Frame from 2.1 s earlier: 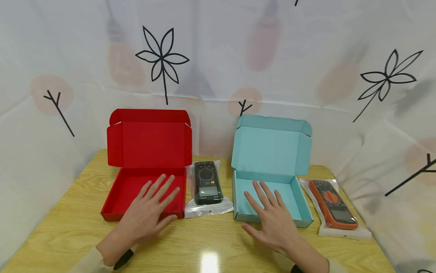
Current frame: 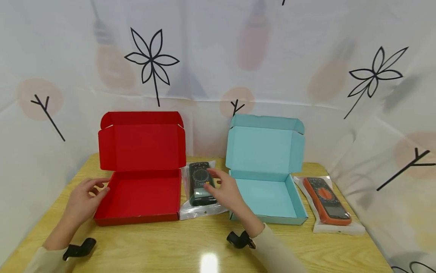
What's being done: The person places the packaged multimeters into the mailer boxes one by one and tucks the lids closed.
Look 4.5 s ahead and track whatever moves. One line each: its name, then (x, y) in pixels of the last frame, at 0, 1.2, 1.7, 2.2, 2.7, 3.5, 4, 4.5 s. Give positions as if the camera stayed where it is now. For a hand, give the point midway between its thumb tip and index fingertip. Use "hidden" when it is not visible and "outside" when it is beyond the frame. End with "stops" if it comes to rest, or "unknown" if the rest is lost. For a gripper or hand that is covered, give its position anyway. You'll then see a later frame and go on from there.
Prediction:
bagged green multimeter: (202, 186) (201, 186) (201, 186) (200, 185) (201, 184) (204, 178) (203, 170) (192, 164)
right hand: (211, 178) (200, 180) (200, 180) (199, 181) (200, 177) (209, 171) (207, 164) (196, 163)

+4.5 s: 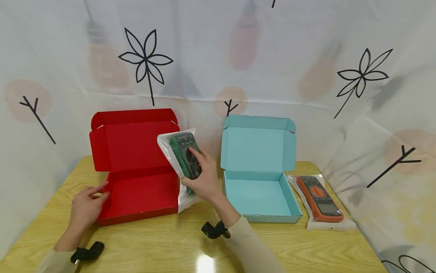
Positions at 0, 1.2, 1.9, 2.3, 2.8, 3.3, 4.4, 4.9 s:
bagged green multimeter: (187, 163) (155, 161) (154, 176) (151, 183) (150, 187) stops
left hand: (112, 188) (113, 185) (114, 184) (115, 185) (117, 184) (117, 185) (117, 185) (110, 177)
right hand: (191, 162) (156, 171) (152, 188) (149, 194) (148, 196) (146, 197) (160, 184) (184, 162)

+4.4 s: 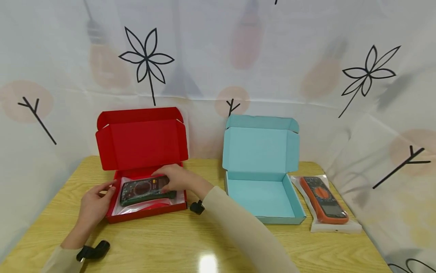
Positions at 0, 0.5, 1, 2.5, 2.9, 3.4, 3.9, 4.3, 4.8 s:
red mailer box: (144, 167) (143, 167) (143, 167) (144, 168) (143, 174) (143, 178) (144, 181) stops
left hand: (119, 185) (111, 177) (100, 162) (110, 167) (110, 174) (113, 176) (114, 178) (113, 180) (111, 181)
right hand: (162, 184) (186, 162) (199, 152) (189, 161) (189, 166) (188, 166) (190, 169) stops

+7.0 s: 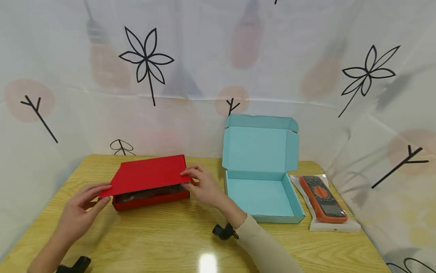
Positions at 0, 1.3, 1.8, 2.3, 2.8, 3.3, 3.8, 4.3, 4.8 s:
left hand: (115, 194) (123, 205) (124, 208) (124, 207) (120, 205) stops
right hand: (187, 181) (188, 196) (188, 198) (190, 198) (190, 199) (189, 200) (186, 191) stops

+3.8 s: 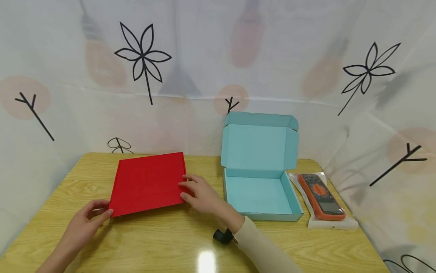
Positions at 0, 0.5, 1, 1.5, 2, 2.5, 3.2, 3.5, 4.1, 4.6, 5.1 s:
left hand: (118, 207) (118, 207) (118, 207) (121, 204) (122, 207) (122, 207) (121, 204) (128, 203) (132, 205) (131, 205) (133, 200)
right hand: (185, 191) (185, 192) (186, 190) (195, 194) (192, 200) (191, 200) (192, 191) (186, 190) stops

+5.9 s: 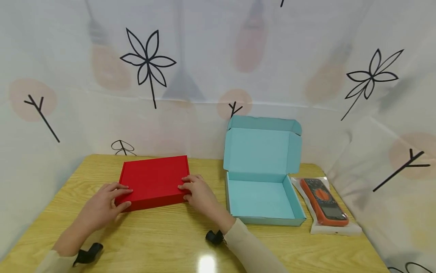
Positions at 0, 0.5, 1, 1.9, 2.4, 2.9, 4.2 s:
left hand: (136, 200) (141, 194) (167, 191) (215, 191) (232, 190) (238, 192) (240, 192)
right hand: (187, 192) (192, 189) (221, 179) (296, 180) (325, 189) (331, 194) (326, 198)

